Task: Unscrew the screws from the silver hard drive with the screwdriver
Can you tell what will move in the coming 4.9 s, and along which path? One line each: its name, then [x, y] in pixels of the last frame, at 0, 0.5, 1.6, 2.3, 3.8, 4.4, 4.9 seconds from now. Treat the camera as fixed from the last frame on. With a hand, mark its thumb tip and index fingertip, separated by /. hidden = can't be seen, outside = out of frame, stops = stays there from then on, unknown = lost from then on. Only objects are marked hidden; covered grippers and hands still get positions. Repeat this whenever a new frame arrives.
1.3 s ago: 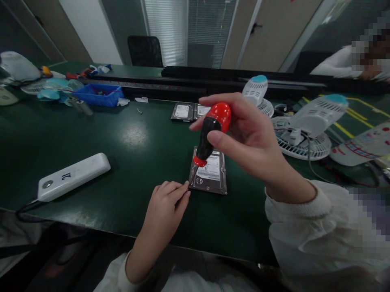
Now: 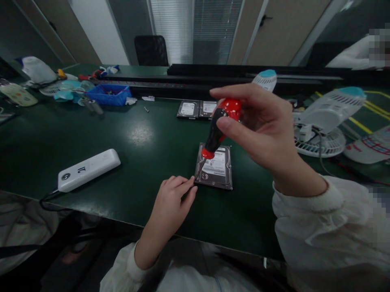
red and black screwdriver: [218, 132] [217, 130] [216, 133] [215, 129] [213, 129] [210, 127] [211, 127]
right hand: [220, 123]/[212, 89] [226, 118]/[209, 85] [221, 130]/[203, 81] [219, 132]/[204, 82] [213, 134]/[209, 89] [215, 134]/[209, 80] [212, 133]/[209, 86]

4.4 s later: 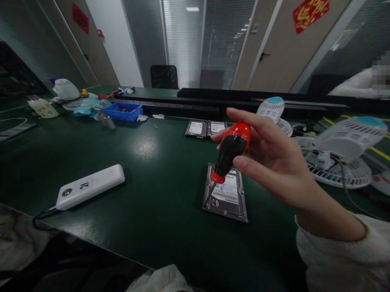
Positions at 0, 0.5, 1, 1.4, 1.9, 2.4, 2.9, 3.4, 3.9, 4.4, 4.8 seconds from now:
red and black screwdriver: [227, 156] [229, 156] [231, 156] [232, 157] [241, 162] [236, 162] [241, 161] [247, 161] [250, 163] [252, 166] [254, 170]
right hand: [232, 163]/[228, 110] [229, 161]/[229, 116] [238, 154]/[227, 110] [245, 151]/[229, 109] [237, 159]/[224, 118] [263, 145]/[219, 113] [245, 155]/[221, 124] [253, 161]/[236, 132] [265, 163]/[239, 135] [254, 170]/[238, 144] [261, 172]/[242, 149]

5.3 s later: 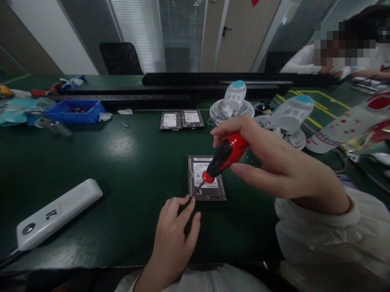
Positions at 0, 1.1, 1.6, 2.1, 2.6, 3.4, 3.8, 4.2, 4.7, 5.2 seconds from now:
red and black screwdriver: [221, 160] [216, 166] [222, 168] [224, 167] [228, 165] [229, 166] [229, 165] [223, 166] [224, 167] [237, 173]
right hand: [227, 167]/[211, 138] [217, 173]/[203, 145] [216, 171]/[208, 144] [215, 179]/[212, 145] [227, 163]/[214, 138] [221, 168]/[211, 138] [234, 163]/[210, 128] [227, 176]/[197, 145] [216, 175]/[214, 146] [216, 193]/[229, 165]

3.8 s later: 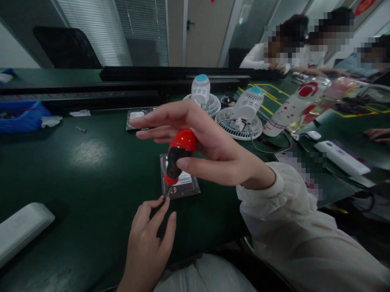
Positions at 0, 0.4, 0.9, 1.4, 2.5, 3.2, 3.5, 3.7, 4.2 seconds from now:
red and black screwdriver: [177, 159] [167, 162] [171, 163] [184, 167] [182, 150] [184, 157] [182, 152] [179, 157] [180, 156]
right hand: [182, 157]/[149, 122] [169, 172]/[138, 143] [161, 173]/[159, 141] [159, 193]/[179, 160] [156, 165]/[166, 137] [150, 194]/[156, 137] [153, 174]/[144, 123] [178, 136]/[160, 141] [149, 186]/[169, 145]

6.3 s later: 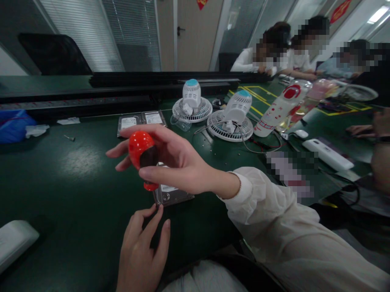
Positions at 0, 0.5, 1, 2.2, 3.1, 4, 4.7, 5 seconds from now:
red and black screwdriver: [146, 161] [155, 165] [164, 165] [160, 169] [156, 159] [155, 160] [149, 161] [154, 161]
right hand: [137, 184]/[125, 140] [145, 176]/[120, 143] [138, 189]/[127, 138] [151, 193]/[126, 139] [139, 179]/[136, 146] [142, 181]/[148, 143] [146, 176]/[133, 144] [149, 180]/[140, 135]

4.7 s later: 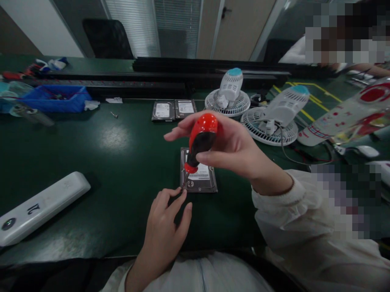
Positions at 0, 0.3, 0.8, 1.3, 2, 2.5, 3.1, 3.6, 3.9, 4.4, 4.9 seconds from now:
red and black screwdriver: [198, 146] [201, 147] [201, 145] [199, 147] [207, 148] [208, 152] [212, 154] [217, 148] [242, 147] [247, 173] [234, 184]
right hand: [194, 160]/[185, 127] [195, 164]/[192, 119] [196, 161]/[188, 122] [195, 161]/[190, 129] [197, 160]/[190, 122] [201, 172]/[189, 125] [196, 174]/[184, 148] [195, 157]/[199, 146] [223, 140]/[219, 140] [238, 184]/[234, 179] [227, 212]/[225, 196]

